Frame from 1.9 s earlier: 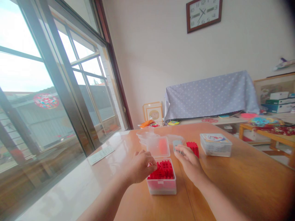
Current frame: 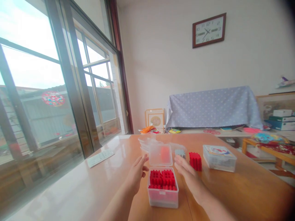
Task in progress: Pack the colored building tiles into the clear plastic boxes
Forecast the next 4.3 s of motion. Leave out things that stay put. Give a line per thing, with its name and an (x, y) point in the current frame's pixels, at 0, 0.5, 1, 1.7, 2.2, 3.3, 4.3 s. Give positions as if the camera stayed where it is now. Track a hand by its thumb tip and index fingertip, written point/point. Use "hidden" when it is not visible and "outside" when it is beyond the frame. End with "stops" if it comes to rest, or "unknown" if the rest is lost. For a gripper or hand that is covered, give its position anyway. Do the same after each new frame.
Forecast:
left hand: (145, 156)/(148, 156) (142, 161)/(152, 157) (149, 173)/(152, 170) (155, 186)/(159, 172) (161, 198)/(162, 171) (160, 196)/(162, 170) (156, 185)/(153, 162)
right hand: (177, 163)/(176, 156) (177, 165)/(172, 155) (171, 173)/(168, 170) (171, 196)/(162, 179) (170, 194)/(161, 179) (173, 194)/(161, 178) (172, 202)/(169, 164)

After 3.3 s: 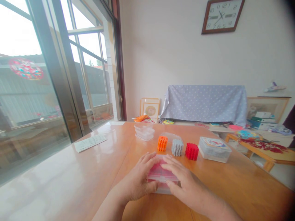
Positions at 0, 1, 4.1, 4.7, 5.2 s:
clear hinged box of red tiles: (161, 175) (160, 172) (216, 132) (217, 135) (217, 135)
left hand: (160, 186)/(163, 160) (156, 174)/(151, 150) unknown
right hand: (173, 183)/(161, 167) (172, 191)/(170, 153) (229, 136)/(233, 122) (234, 136)/(245, 125) (211, 139)/(206, 141)

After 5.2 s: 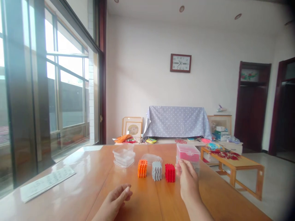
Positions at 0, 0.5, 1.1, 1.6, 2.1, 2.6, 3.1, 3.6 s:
clear plastic tub: (124, 155) (124, 155) (124, 155) (126, 156) (112, 158) (107, 187) stops
left hand: (130, 187)/(133, 188) (127, 189)/(127, 186) (122, 165)/(120, 161) (126, 159)/(125, 152) (114, 161)/(114, 159) (97, 187)/(99, 190) (98, 194)/(102, 189) (113, 207)/(121, 203)
right hand: (181, 161)/(179, 163) (161, 177)/(164, 187) (156, 180)/(161, 189) (156, 179)/(160, 188) (156, 179)/(160, 189) (157, 181)/(161, 190) (163, 175)/(162, 182) (168, 171)/(164, 177)

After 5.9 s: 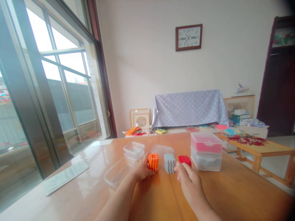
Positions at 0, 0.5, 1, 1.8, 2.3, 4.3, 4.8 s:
clear plastic tub: (118, 174) (118, 174) (118, 174) (120, 179) (144, 193) (151, 196) (151, 195)
stack of orange tiles: (153, 162) (150, 184) (138, 195) (113, 220) (116, 216) hidden hidden
left hand: (154, 174)/(150, 153) (151, 203)/(143, 168) unknown
right hand: (179, 165)/(176, 174) (176, 169)/(175, 179) (151, 190)/(154, 196) (130, 177)/(128, 177) (158, 201)/(155, 202) (167, 176)/(170, 186) (165, 177)/(169, 187)

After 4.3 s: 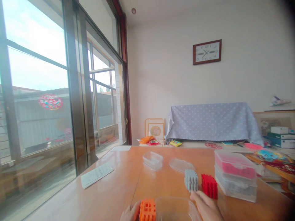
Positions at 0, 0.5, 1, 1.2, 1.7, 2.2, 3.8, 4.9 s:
clear plastic tub: (174, 210) (173, 209) (177, 220) stops
orange waffle tile: hidden hidden hidden hidden hidden (148, 206) hidden outside
right hand: (192, 192)/(195, 204) (189, 193)/(193, 205) (192, 192)/(191, 202) (193, 193)/(191, 201) stops

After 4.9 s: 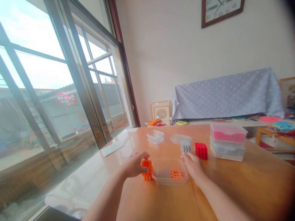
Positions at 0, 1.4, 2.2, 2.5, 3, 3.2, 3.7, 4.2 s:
orange waffle tile: (147, 163) (177, 172) (177, 172) (177, 172) (177, 172) (177, 172) hidden hidden
orange waffle tile: hidden hidden hidden (146, 164) (148, 161) (151, 159) (175, 168) (176, 172)
left hand: (145, 171)/(149, 158) (169, 170)/(173, 168) (156, 158)/(158, 155) (145, 171)/(148, 159) (144, 168)/(148, 158) (150, 164)/(153, 157) (177, 176)/(176, 166) (171, 168)/(174, 167)

